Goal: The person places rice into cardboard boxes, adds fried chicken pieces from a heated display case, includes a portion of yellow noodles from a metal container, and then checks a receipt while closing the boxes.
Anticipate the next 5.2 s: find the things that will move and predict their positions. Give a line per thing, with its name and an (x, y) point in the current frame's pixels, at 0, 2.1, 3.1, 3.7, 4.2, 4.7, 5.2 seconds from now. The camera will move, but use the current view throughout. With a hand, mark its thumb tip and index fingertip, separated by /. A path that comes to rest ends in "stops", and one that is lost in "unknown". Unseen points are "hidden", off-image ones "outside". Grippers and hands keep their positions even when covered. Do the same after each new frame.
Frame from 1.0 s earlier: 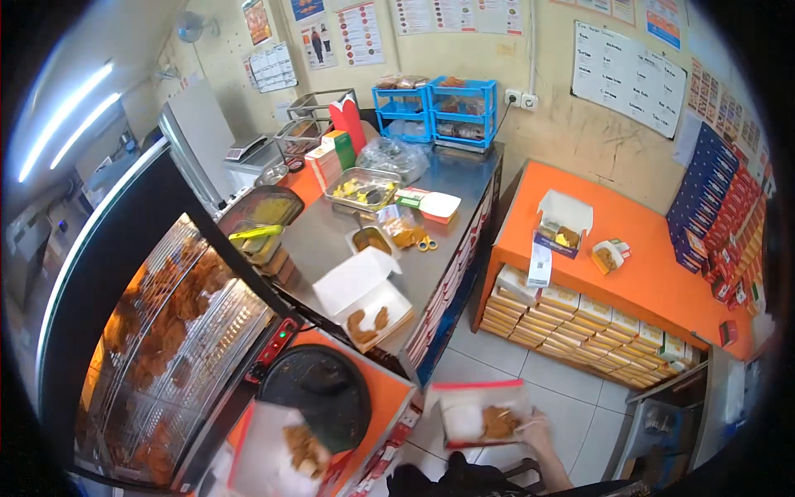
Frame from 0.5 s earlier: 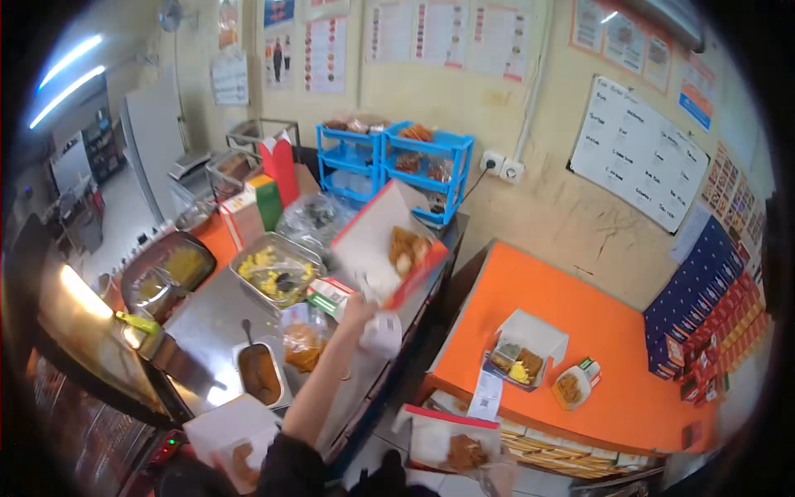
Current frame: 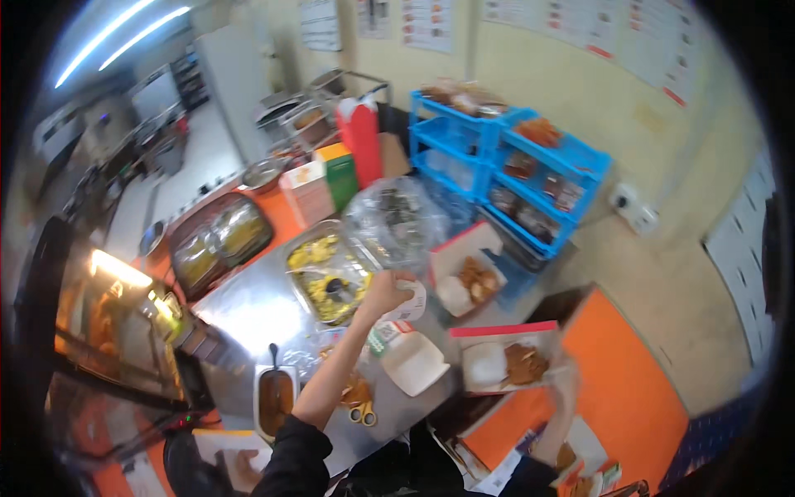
red meal box with rice and fried chicken piece: (506, 359) (482, 299) stops
white paper receipts: (407, 302) (287, 312) (290, 315) (249, 283) (216, 320) (226, 318) (202, 339)
small dark scoop: (335, 288) hidden (326, 307) (327, 268) (503, 319) (498, 315) (361, 294)
left hand: (408, 291)/(412, 277) (312, 297)/(307, 296) (309, 298)/(303, 295) (244, 277)/(242, 266) (196, 315)/(190, 301) (206, 313)/(201, 301) (180, 337)/(176, 326)
right hand: (556, 359)/(552, 354) (348, 304)/(356, 282) (336, 317)/(337, 296) (325, 264)/(328, 278) (499, 333)/(513, 322) (504, 352)/(510, 318) (384, 323)/(396, 290)

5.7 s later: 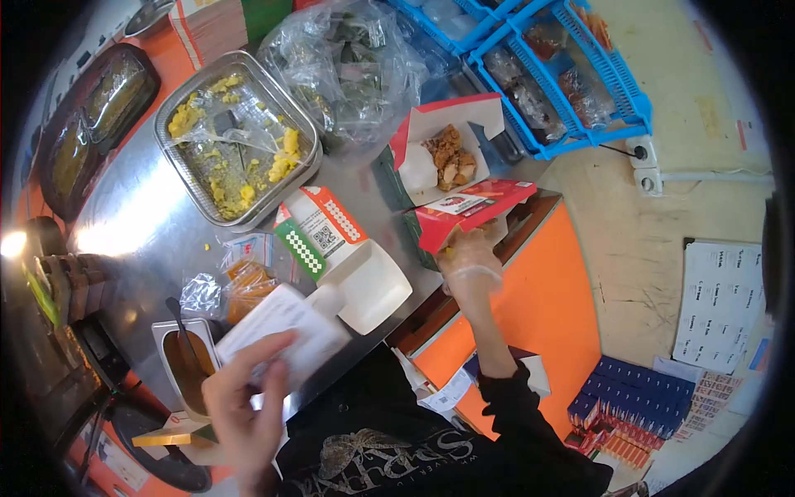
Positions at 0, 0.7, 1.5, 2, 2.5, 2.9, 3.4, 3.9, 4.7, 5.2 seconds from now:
white paper receipts: (286, 338) (300, 326) (241, 342) (200, 271) (182, 229) (174, 207) (167, 207) (167, 201) (171, 188) (170, 189)
metal tray of yellow food: (236, 140) (236, 140) (236, 140) (236, 140) (235, 132) (222, 134) (214, 137) (216, 135) (222, 129) (226, 127)
small dark scoop: (225, 123) hidden hidden hidden (214, 101) (204, 142) (202, 192) (203, 145) (206, 162) (208, 173)
left hand: (269, 374)/(272, 348) (290, 347)/(290, 338) (226, 356)/(226, 341) (171, 201)/(162, 209) (205, 182)/(200, 189) (195, 181)/(190, 186) (187, 179)/(183, 182) (188, 177)/(185, 182) (193, 170)/(188, 175) (195, 169)/(191, 174)
right hand: (445, 251)/(456, 244) (454, 259)/(456, 242) (458, 261)/(459, 248) (242, 171)/(245, 149) (216, 131)/(220, 99) (216, 143)/(203, 112) (235, 188)/(208, 159) (226, 155)/(218, 116) (223, 130)/(213, 96) (233, 195)/(220, 151)

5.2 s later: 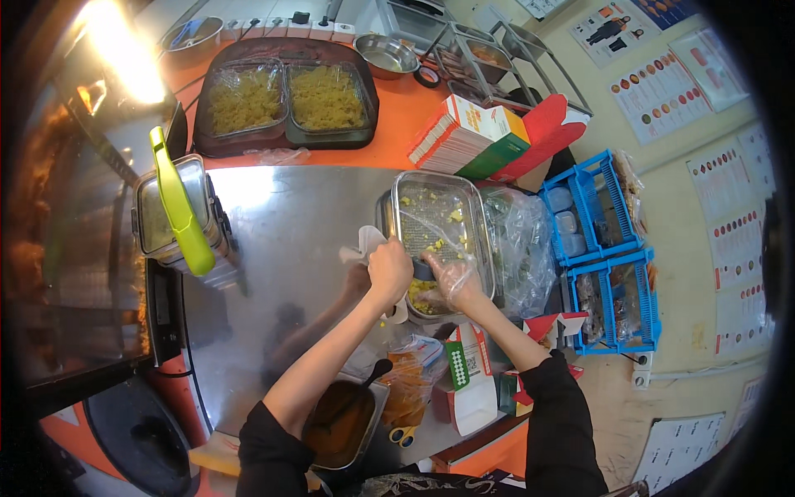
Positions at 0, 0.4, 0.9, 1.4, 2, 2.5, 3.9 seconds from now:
white paper receipts: (365, 246) (365, 245) (367, 251) (370, 251) (383, 290) (414, 268) (366, 239)
small dark scoop: (422, 270) (424, 297) (430, 290) (419, 272) (498, 300) (546, 323) (419, 207)
left hand: (404, 253)/(394, 252) (399, 254)/(396, 254) (408, 257)/(398, 253) (406, 257)/(395, 253) (392, 251)/(380, 246) (415, 248)/(407, 232) (400, 265)/(382, 258)
right hand: (420, 295)/(427, 256) (427, 308)/(428, 283) (435, 304)/(446, 285) (419, 289)/(434, 270) (493, 307)/(485, 297) (536, 336)/(548, 317) (409, 243)/(431, 235)

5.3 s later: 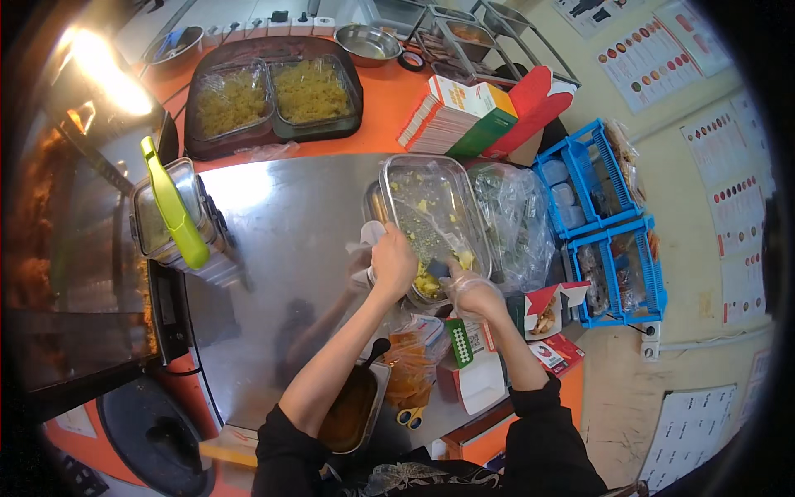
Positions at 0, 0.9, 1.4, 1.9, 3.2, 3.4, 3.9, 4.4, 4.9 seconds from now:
white paper receipts: (370, 239) (376, 234) (374, 237) (374, 239) (402, 238) (428, 230) (575, 258) (574, 230) (532, 245)
small dark scoop: (439, 268) (434, 270) (431, 271) (435, 257) (560, 296) (585, 303) hidden hidden hidden
left hand: (404, 247)/(393, 237) (410, 245)/(398, 238) (405, 246)/(397, 239) (407, 246)/(395, 239) (405, 204)/(410, 173) (423, 221)/(424, 159) (577, 252)/(575, 213) (584, 221)/(554, 201) (544, 233)/(512, 210)
right hand: (455, 275)/(452, 255) (471, 274)/(476, 265) (429, 287)/(442, 272) (429, 269)/(449, 256) (536, 309)/(568, 294) (553, 313)/(578, 298) (532, 234)/(533, 230) (553, 210)/(549, 206) (522, 247)/(524, 241)

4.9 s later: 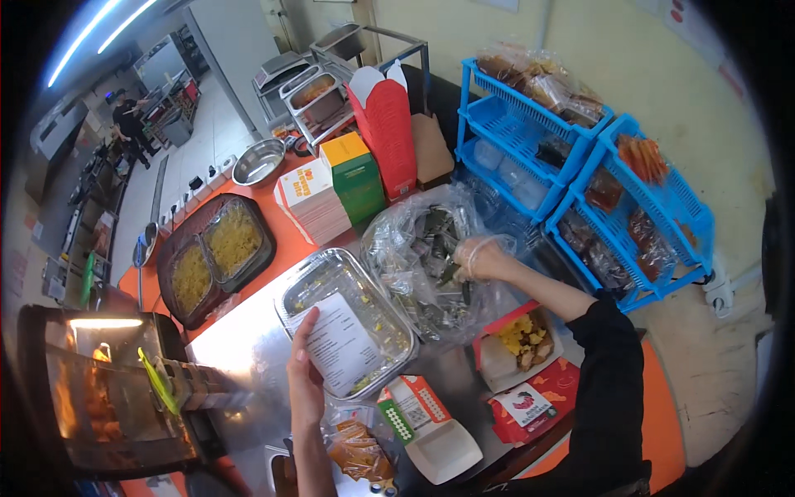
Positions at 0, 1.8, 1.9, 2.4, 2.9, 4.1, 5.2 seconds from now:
red meal box with rice and chopped chicken: (519, 344) (519, 344) (519, 344) (519, 344) (519, 344) (519, 344) (488, 292)
red meal box with rice and fried chicken piece: (534, 404) (534, 404) (534, 404) (546, 405) (531, 408) (539, 404) (533, 445)
white paper receipts: (335, 344) (419, 400) (405, 395) (482, 400) (469, 417) (268, 407) (439, 356)
small green packet: (457, 267) (497, 348) stops
left hand: (301, 347)/(319, 311) (422, 409)/(407, 380) (423, 406)/(408, 378) (511, 440)/(505, 404) (494, 452)/(497, 430) (328, 412)/(289, 389) (440, 341)/(450, 333)
right hand: (462, 279)/(466, 268) (640, 249)/(641, 247) (636, 250)/(636, 248) (587, 413)/(603, 403) (564, 409)/(567, 397) (560, 435)/(558, 423) (575, 462)/(571, 450)

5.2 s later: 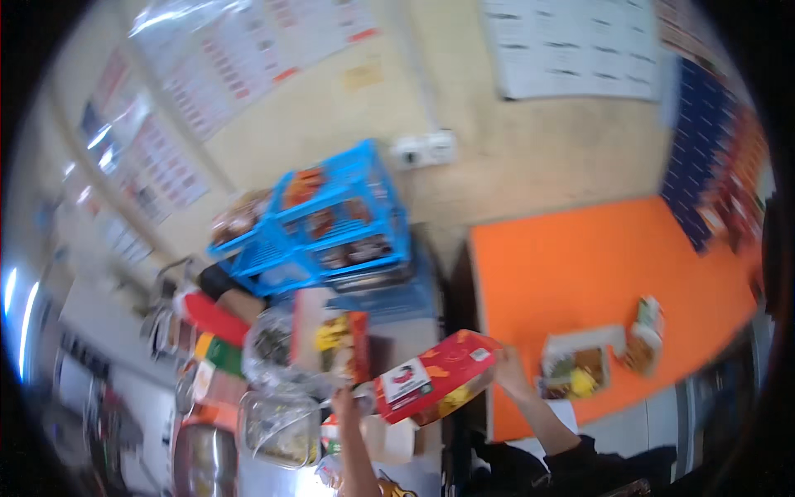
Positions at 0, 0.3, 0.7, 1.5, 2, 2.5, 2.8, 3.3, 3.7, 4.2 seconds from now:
red meal box with rice and chopped chicken: (330, 342) (369, 325) (688, 340) hidden hidden hidden hidden hidden hidden hidden
red meal box with rice and fried chicken piece: (437, 378) (514, 433) (670, 471) hidden hidden hidden hidden hidden hidden hidden
white paper receipts: (361, 400) (381, 414) (618, 414) hidden hidden hidden hidden hidden hidden (730, 382)
left hand: (351, 392)/(350, 383) (363, 392)/(367, 382) (640, 398)/(645, 377) unknown
right hand: (495, 348)/(484, 347) (573, 406)/(558, 415) outside unknown

